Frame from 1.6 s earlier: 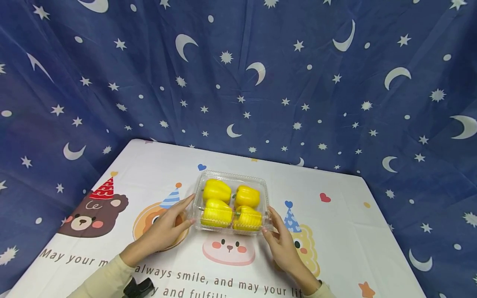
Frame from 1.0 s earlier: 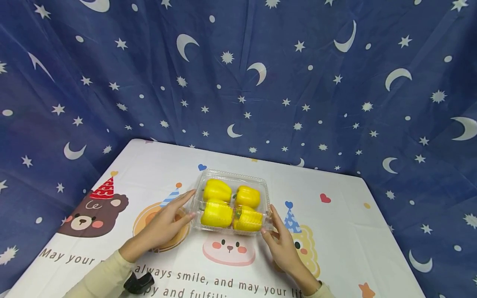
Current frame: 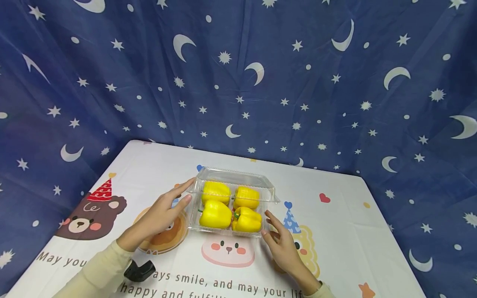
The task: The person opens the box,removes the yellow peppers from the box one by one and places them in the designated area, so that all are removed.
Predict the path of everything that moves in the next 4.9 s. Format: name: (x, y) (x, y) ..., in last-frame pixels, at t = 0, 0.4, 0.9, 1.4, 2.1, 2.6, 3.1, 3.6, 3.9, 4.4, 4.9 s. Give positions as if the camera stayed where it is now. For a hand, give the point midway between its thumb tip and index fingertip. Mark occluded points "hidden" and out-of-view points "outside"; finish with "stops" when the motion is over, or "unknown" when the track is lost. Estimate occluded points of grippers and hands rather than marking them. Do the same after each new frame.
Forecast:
clear plastic clamshell box: (230, 203) (230, 202) (232, 200) (232, 196) (232, 192) (232, 188) (232, 186) (231, 188) (232, 191) stops
left hand: (193, 188) (193, 184) (192, 177) (193, 170) (195, 161) (198, 151) (200, 148) (204, 154) (202, 159) (200, 167) (197, 169)

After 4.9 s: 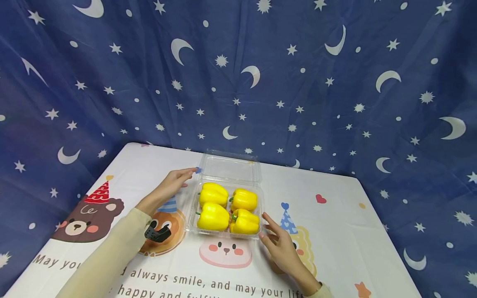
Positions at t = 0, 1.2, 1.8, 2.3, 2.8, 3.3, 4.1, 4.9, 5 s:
left hand: (194, 171) (194, 203) stops
right hand: (260, 222) (260, 222) (264, 209) (261, 200) (254, 197) (246, 204) (242, 216) (241, 220) (241, 221)

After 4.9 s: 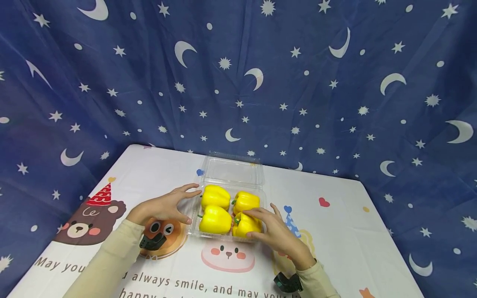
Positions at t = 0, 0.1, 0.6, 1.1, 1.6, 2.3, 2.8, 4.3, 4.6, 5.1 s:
yellow bell pepper: (247, 226) (248, 226) (247, 225) (246, 226) (247, 225) (246, 225) (247, 225) (253, 211) (258, 209) (266, 204)
right hand: (244, 223) (244, 224) (242, 224) (240, 223) (241, 223) (241, 223) (241, 223) (256, 201) (262, 197) (272, 190)

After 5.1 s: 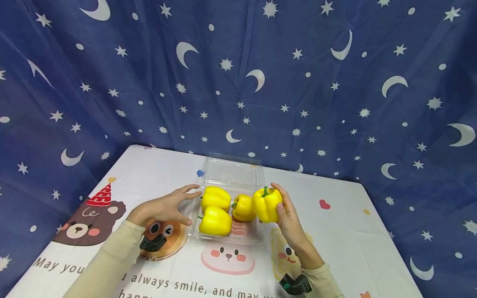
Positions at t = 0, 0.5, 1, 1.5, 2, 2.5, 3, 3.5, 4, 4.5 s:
yellow bell pepper: (267, 205) (276, 197) (284, 191) (289, 189) (288, 191) (288, 193) (285, 197) (284, 200) (281, 203) (282, 204)
right hand: (273, 192) (281, 191) (286, 187) (291, 186) (290, 187) (289, 188) (286, 192) (285, 195) stops

